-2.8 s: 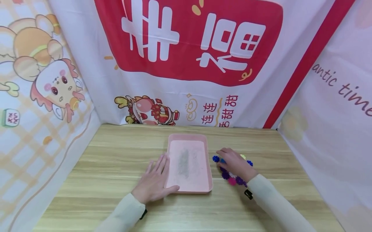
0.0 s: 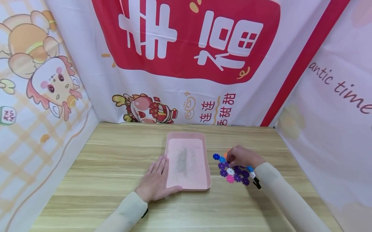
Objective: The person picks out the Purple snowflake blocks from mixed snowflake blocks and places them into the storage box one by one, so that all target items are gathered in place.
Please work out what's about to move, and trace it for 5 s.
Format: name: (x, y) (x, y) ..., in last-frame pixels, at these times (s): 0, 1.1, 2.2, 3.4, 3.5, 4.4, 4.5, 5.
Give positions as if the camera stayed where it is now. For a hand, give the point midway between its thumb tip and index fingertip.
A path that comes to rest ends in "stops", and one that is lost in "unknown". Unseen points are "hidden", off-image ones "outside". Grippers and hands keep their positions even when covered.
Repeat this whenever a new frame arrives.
purple snowflake block: (227, 164) (227, 163) (187, 162) (175, 178) stops
right hand: (224, 163) (225, 160) (183, 158) (172, 173) (173, 172) (216, 163) (219, 164) (220, 172)

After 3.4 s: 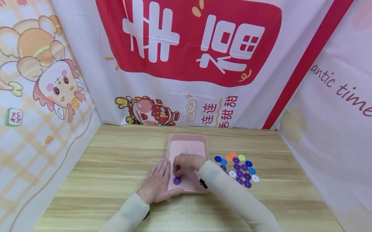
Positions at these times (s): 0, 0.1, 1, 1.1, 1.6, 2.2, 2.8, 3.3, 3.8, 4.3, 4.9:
purple snowflake block: (226, 175) (226, 175) (226, 175) (226, 175) (224, 175) (224, 175) (225, 171) (215, 161) (190, 163) (177, 167) (177, 170)
right hand: (173, 175) (175, 174) (218, 165) (220, 167) (221, 175) (221, 175) (222, 168) (213, 158) (187, 159) (173, 164) (173, 165)

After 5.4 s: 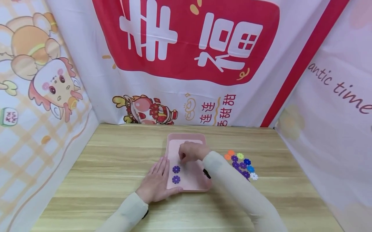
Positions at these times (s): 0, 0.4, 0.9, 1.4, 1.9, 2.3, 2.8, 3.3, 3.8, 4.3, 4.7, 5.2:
purple snowflake block: (221, 166) (221, 166) (221, 166) (220, 166) (218, 165) (217, 163) (218, 164) (218, 165) (222, 160) (211, 151) (192, 153) (177, 158)
right hand: (179, 161) (201, 156) (221, 163) (217, 167) (215, 166) (214, 164) (214, 165) (216, 165) (220, 157) (210, 149) (189, 149) (173, 154)

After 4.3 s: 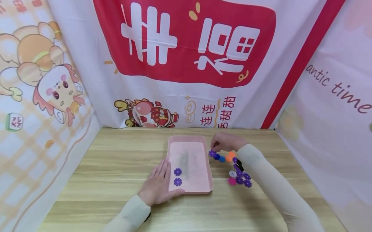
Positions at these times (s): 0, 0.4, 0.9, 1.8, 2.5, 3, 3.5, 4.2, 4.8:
purple snowflake block: (212, 153) (193, 155) (178, 160) stops
purple snowflake block: (246, 177) (246, 177) (246, 177) (246, 177) (246, 177) (246, 177) (246, 175) (246, 175) (244, 167)
right hand: (211, 151) (191, 152) (174, 157) (188, 153) (232, 165) (246, 179) (244, 177) (246, 175) (238, 161)

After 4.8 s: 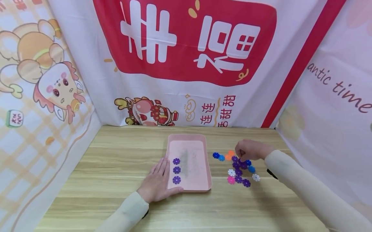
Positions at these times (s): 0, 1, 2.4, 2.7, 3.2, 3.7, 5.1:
purple snowflake block: (243, 166) (196, 149) (178, 154) stops
right hand: (237, 160) (193, 146) (175, 150) (177, 150) (194, 148) (221, 157) (242, 184)

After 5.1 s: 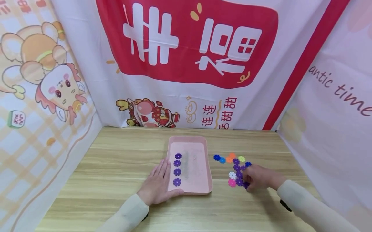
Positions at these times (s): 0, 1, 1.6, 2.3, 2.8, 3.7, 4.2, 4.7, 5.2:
purple snowflake block: (246, 185) (248, 185) (251, 183) (227, 155) (200, 148) (180, 148) stops
right hand: (243, 187) (245, 185) (249, 180) (226, 153) (199, 146) (179, 146) (179, 146) (195, 142) (222, 159)

